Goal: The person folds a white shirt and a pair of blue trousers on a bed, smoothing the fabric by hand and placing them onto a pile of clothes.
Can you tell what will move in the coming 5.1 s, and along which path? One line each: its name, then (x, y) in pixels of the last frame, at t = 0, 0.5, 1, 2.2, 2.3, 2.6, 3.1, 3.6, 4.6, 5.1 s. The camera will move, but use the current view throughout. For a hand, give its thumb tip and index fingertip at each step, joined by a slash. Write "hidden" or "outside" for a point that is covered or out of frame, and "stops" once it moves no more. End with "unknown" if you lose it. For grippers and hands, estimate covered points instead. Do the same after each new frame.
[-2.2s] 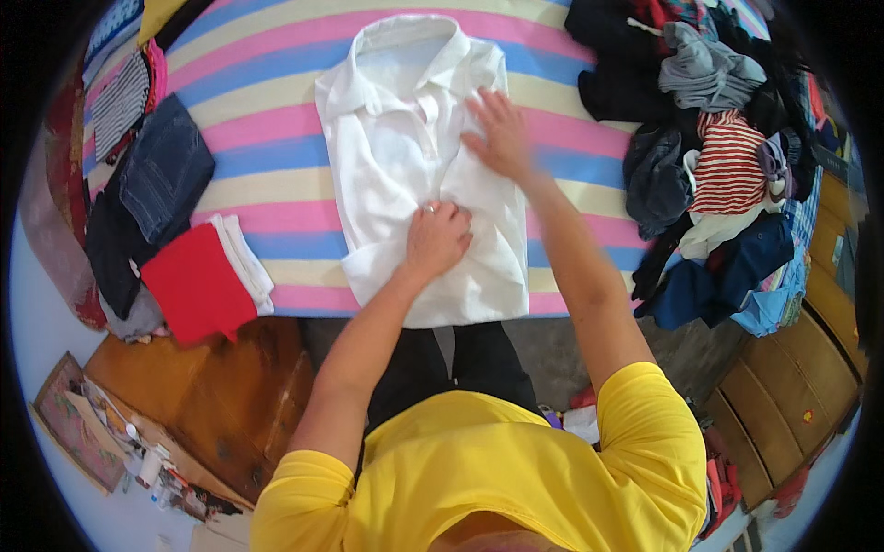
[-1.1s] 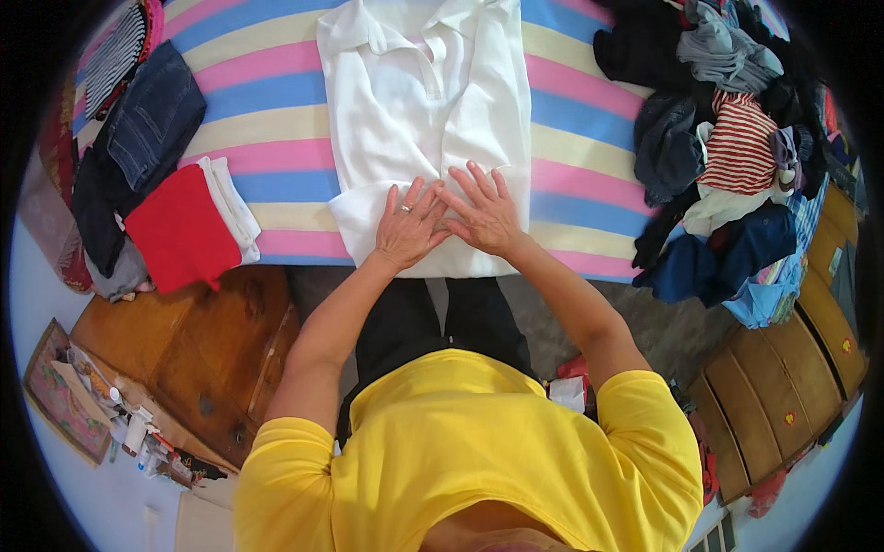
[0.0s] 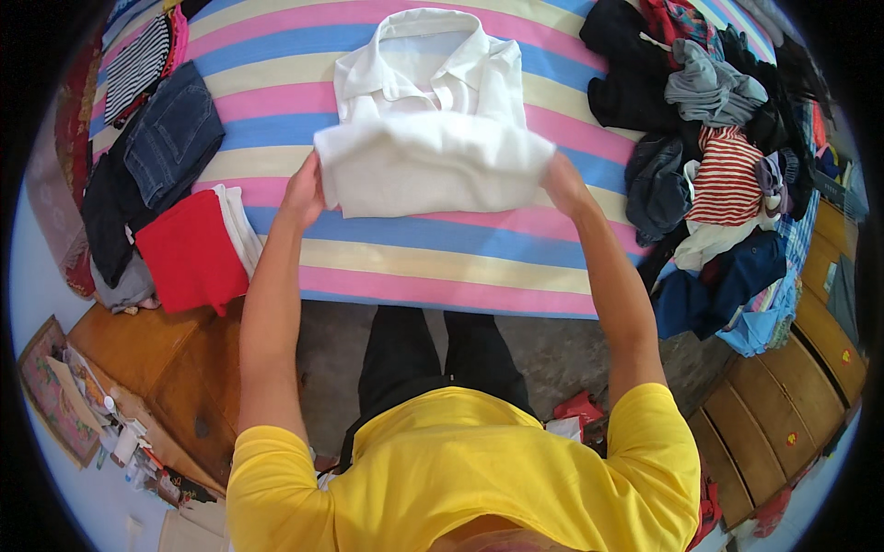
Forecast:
white collared shirt: (432, 138) (437, 149) (436, 168) (437, 187) (438, 189) (440, 189) (439, 179) (434, 170) (404, 95) (399, 91)
left hand: (327, 148)/(347, 146) (366, 199)/(368, 192) (373, 219)/(372, 219) (395, 312)/(408, 303) (398, 314)/(412, 309) (402, 322)/(421, 304) (355, 107)/(352, 88) (343, 80)/(339, 82) (310, 17)/(310, 25) (299, 31)/(306, 21)
right hand: (535, 145)/(517, 144) (526, 172)/(522, 163) (525, 192)/(522, 187) (533, 278)/(525, 276) (531, 286)/(523, 285) (527, 288)/(513, 281) (498, 83)/(513, 75) (492, 68)/(493, 65) (418, 56)/(435, 23) (426, 61)/(435, 32)

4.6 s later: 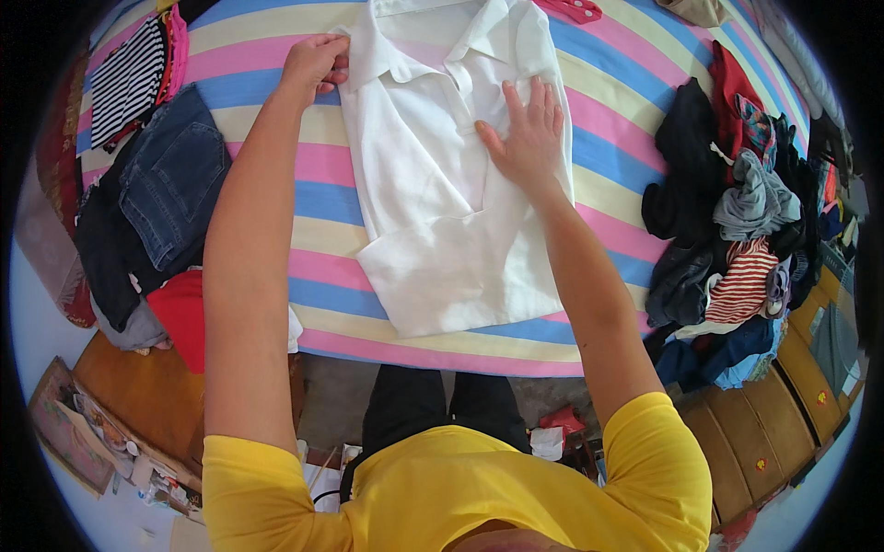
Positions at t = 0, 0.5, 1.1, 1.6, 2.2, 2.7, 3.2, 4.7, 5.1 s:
white collared shirt: (460, 168) (455, 161) (457, 157) (452, 157) (458, 158) (457, 158) (456, 155) (463, 193) (470, 227)
left hand: (351, 44)/(349, 51) (337, 60)/(345, 44) (380, 34)/(353, 38) (392, 86)/(381, 84) (356, 54)/(356, 34) (340, 57)/(342, 56) (331, 63)/(348, 51) (427, 272)/(416, 255) (464, 404)/(466, 399)

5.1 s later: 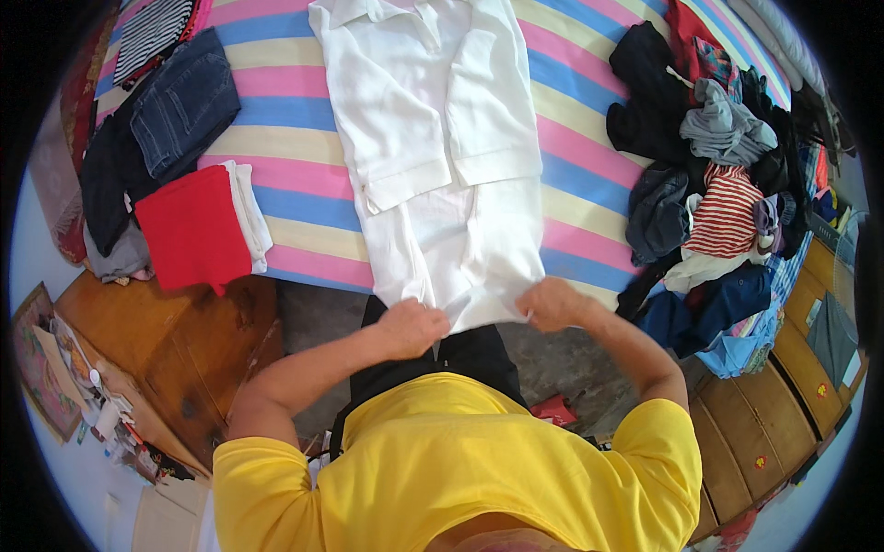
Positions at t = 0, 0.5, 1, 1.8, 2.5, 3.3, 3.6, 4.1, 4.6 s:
white collared shirt: (439, 149) (441, 154) (436, 140) (432, 118) (432, 126) (439, 166) stops
left hand: (432, 335)/(434, 330) (421, 215)/(415, 189) (347, 43)/(337, 49) (325, 14)/(326, 11) (327, 114)/(309, 106) (406, 281)/(402, 275) (405, 285)/(397, 278) (494, 266)/(490, 256) (503, 275)/(515, 272)
right hand: (534, 314)/(531, 312) (496, 219)/(486, 209) (462, 180)/(465, 159) (399, 113)/(405, 90) (361, 147)/(364, 110) (518, 246)/(541, 236) (488, 288)/(488, 273) (511, 299)/(512, 277) (539, 298)/(545, 290)

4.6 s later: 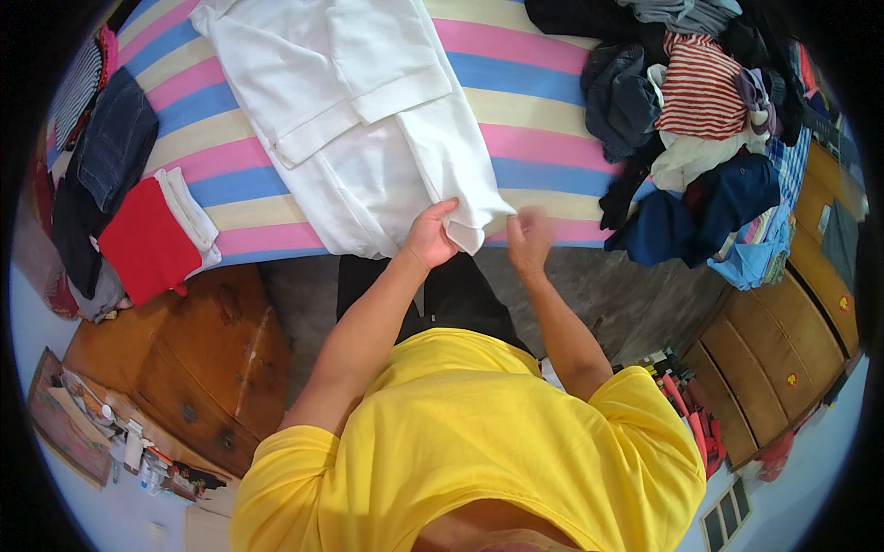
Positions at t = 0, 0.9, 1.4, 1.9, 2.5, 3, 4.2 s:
white collared shirt: (362, 99) (362, 99) (366, 119) (379, 124) (381, 128) stops
left hand: (454, 200)/(470, 195) (447, 205)/(444, 212) (374, 255)/(362, 257) (375, 257)/(373, 252) (384, 270)/(379, 260) (371, 263)/(379, 257) (360, 250)/(373, 254)
right hand: (506, 219)/(514, 210) (515, 200)/(506, 197) (515, 183)/(530, 182) (504, 191)/(503, 185) (491, 228)/(488, 216) (476, 230)/(475, 220) (390, 239)/(387, 237)

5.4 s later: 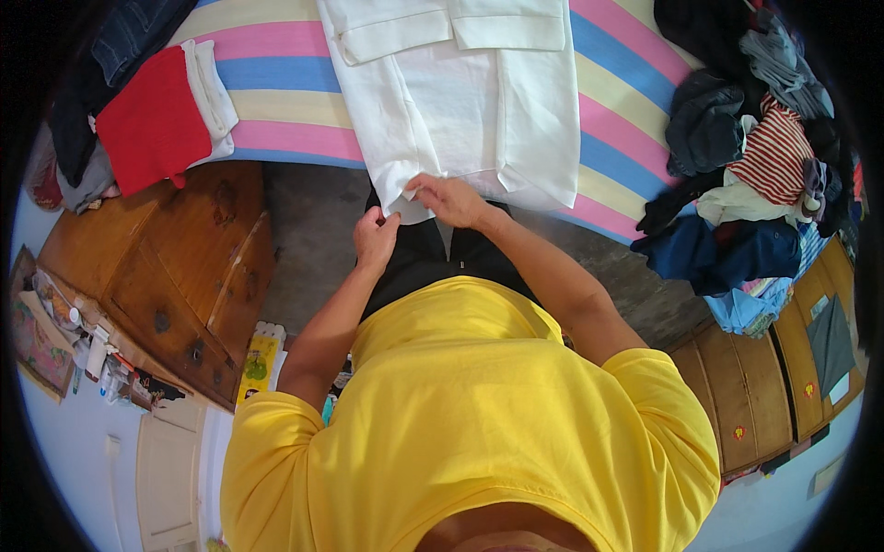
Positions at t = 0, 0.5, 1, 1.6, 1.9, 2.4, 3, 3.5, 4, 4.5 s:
white collared shirt: (453, 62) (452, 62) (450, 60) (453, 58) (448, 51) (445, 6) outside outside outside (453, 67)
left hand: (396, 213)/(388, 223) (400, 227)/(394, 231) (384, 201)/(396, 212) (408, 185)/(412, 176) (414, 188)/(412, 178) (420, 198)/(423, 179) unknown
right hand: (420, 196)/(411, 189) (441, 217)/(443, 216) (427, 198)/(421, 198) (443, 227)/(445, 223) (557, 170)/(580, 162) (552, 175)/(544, 153) unknown

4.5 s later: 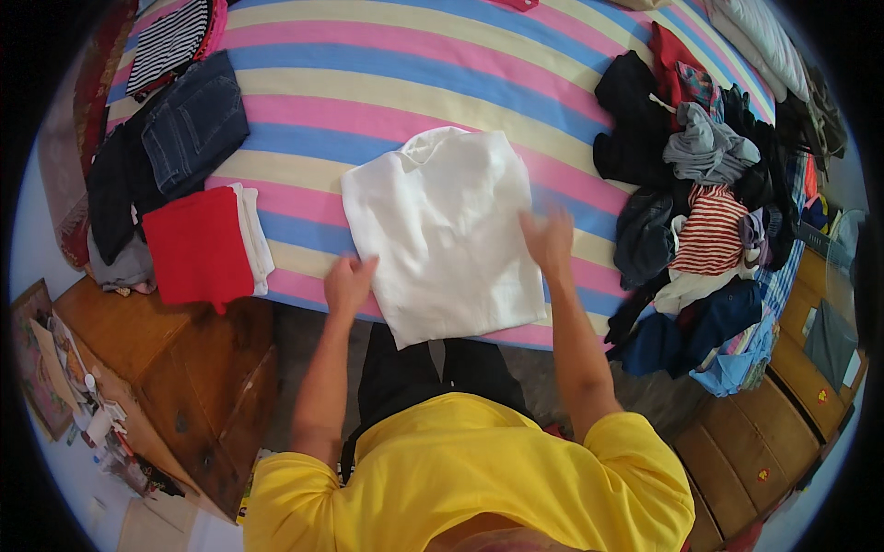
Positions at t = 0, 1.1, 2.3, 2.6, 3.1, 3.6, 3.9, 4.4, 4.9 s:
left hand: (379, 260)/(363, 259) (397, 191)/(404, 177) (394, 185)/(408, 179) (412, 215)/(412, 216) (408, 227)/(404, 229) (412, 212)/(416, 200) (431, 220)/(430, 210) (430, 192)/(427, 192) (431, 187)/(429, 186)
right hand: (521, 218)/(541, 199) (479, 213)/(488, 191) (457, 186)/(458, 176) (458, 183)/(459, 176) (455, 210)/(449, 198) (446, 255)/(454, 253) (452, 242)/(463, 243) (471, 223)/(468, 211) (465, 189)/(466, 183)

